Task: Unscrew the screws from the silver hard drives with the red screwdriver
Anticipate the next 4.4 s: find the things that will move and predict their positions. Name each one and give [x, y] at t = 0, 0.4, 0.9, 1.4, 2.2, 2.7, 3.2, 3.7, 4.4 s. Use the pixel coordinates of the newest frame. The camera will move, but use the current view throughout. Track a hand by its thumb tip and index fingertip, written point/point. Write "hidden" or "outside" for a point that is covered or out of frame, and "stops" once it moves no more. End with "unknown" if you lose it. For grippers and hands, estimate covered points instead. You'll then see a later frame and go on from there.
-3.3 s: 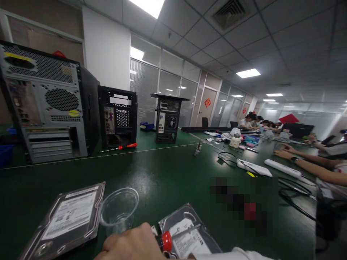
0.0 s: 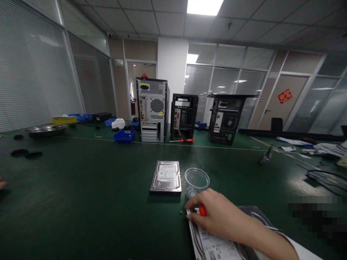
red and black screwdriver: [202, 210] [292, 196] [328, 185] [306, 192] [228, 181] [227, 185] [228, 186] [228, 186] [234, 185]
small metal screw: [182, 212] hidden hidden hidden [191, 209] stops
left hand: [188, 251]/[186, 259] [182, 212]/[185, 202] [184, 214]/[184, 214] [188, 208]/[183, 209] [192, 212]/[189, 210] [192, 211]/[189, 209] [192, 210]/[189, 204] [192, 209]/[189, 200] [191, 207]/[188, 199]
right hand: [192, 213]/[187, 208] [239, 168]/[227, 171] [285, 142]/[270, 156] [262, 154]/[251, 165] [239, 134]/[225, 140] [236, 141]/[221, 145] [233, 143]/[219, 147] [230, 144]/[216, 147] [229, 145]/[215, 149]

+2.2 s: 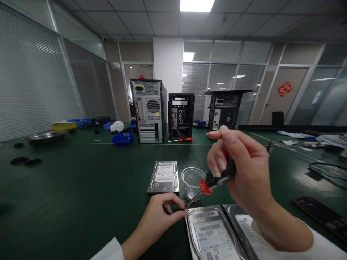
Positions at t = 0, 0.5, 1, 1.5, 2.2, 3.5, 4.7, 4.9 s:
red and black screwdriver: [213, 181] [210, 186] [211, 186] [211, 186] [218, 186] [214, 185] [209, 187] [209, 188]
left hand: [187, 212]/[185, 211] [188, 212]/[185, 209] [188, 211]/[185, 205] [188, 210]/[185, 201] [187, 208]/[184, 200] [187, 208]/[184, 196] stops
right hand: [224, 131]/[209, 138] [219, 139]/[204, 144] [217, 141]/[202, 146] [214, 142]/[200, 146] [213, 143]/[200, 148] [214, 140]/[200, 146] stops

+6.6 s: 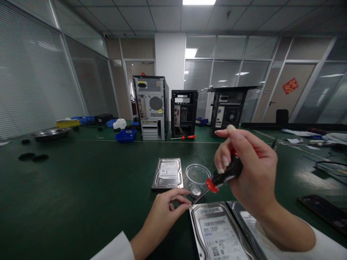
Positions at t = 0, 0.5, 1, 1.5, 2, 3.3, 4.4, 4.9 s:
red and black screwdriver: [220, 179] [219, 179] [218, 178] [216, 179] [212, 179] [203, 172] [197, 169] [190, 172]
left hand: [190, 203]/[192, 194] [190, 204]/[192, 194] [190, 204]/[191, 193] [189, 205]/[189, 195] [192, 206]/[192, 193] [194, 207]/[194, 193] [191, 207]/[189, 181] [195, 210]/[189, 189]
right hand: [232, 130]/[218, 136] [232, 130]/[218, 135] [232, 129]/[217, 133] [229, 130]/[216, 133] [227, 130]/[215, 135] [206, 147]/[191, 143] [185, 160]/[194, 145] [183, 156]/[189, 140]

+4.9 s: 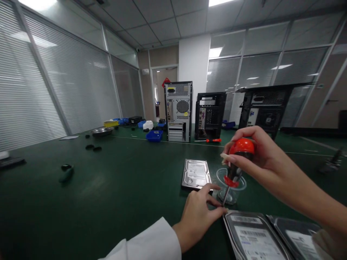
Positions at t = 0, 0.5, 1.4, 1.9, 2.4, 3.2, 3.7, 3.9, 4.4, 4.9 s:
left hand: [229, 213]/[222, 191] [232, 216]/[218, 188] [229, 212]/[226, 199] [226, 211]/[227, 199] [230, 212]/[223, 191] [226, 211]/[221, 189] [224, 209]/[222, 191] [225, 209]/[223, 191] [225, 212]/[225, 194] [224, 211]/[227, 196]
right hand: [228, 156]/[231, 142] [231, 154]/[232, 143] [229, 149]/[234, 139] [234, 142]/[226, 139] [233, 142]/[225, 139] [245, 140]/[233, 138] [244, 142]/[232, 139] [240, 144]/[228, 138] [237, 143]/[226, 137] [229, 152]/[232, 142]

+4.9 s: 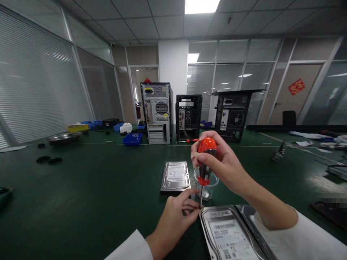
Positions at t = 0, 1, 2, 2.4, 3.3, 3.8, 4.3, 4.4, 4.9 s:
left hand: [200, 211]/[203, 195] [197, 212]/[197, 189] [199, 211]/[200, 191] [199, 210]/[199, 191] [204, 212]/[200, 187] [204, 210]/[201, 186] [202, 211]/[200, 187] stops
right hand: [196, 155]/[200, 144] [204, 146]/[194, 141] [206, 144]/[196, 138] [206, 145]/[197, 139] [201, 147]/[196, 138] [194, 155]/[194, 142] [198, 151]/[205, 138] stops

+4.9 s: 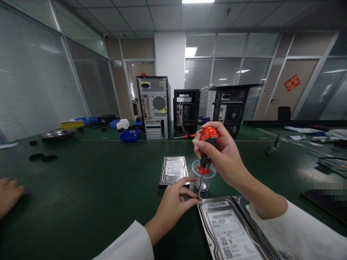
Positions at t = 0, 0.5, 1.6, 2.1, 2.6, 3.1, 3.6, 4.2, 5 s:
left hand: [202, 201]/[198, 182] [203, 202]/[196, 185] [199, 205]/[197, 187] [197, 202]/[200, 188] [196, 202]/[200, 188] [197, 202]/[200, 188] [196, 203]/[199, 189] [196, 202]/[199, 187] [198, 200]/[199, 182]
right hand: [196, 143]/[203, 130] [192, 147]/[200, 132] [198, 142]/[199, 133] [201, 137]/[200, 131] stops

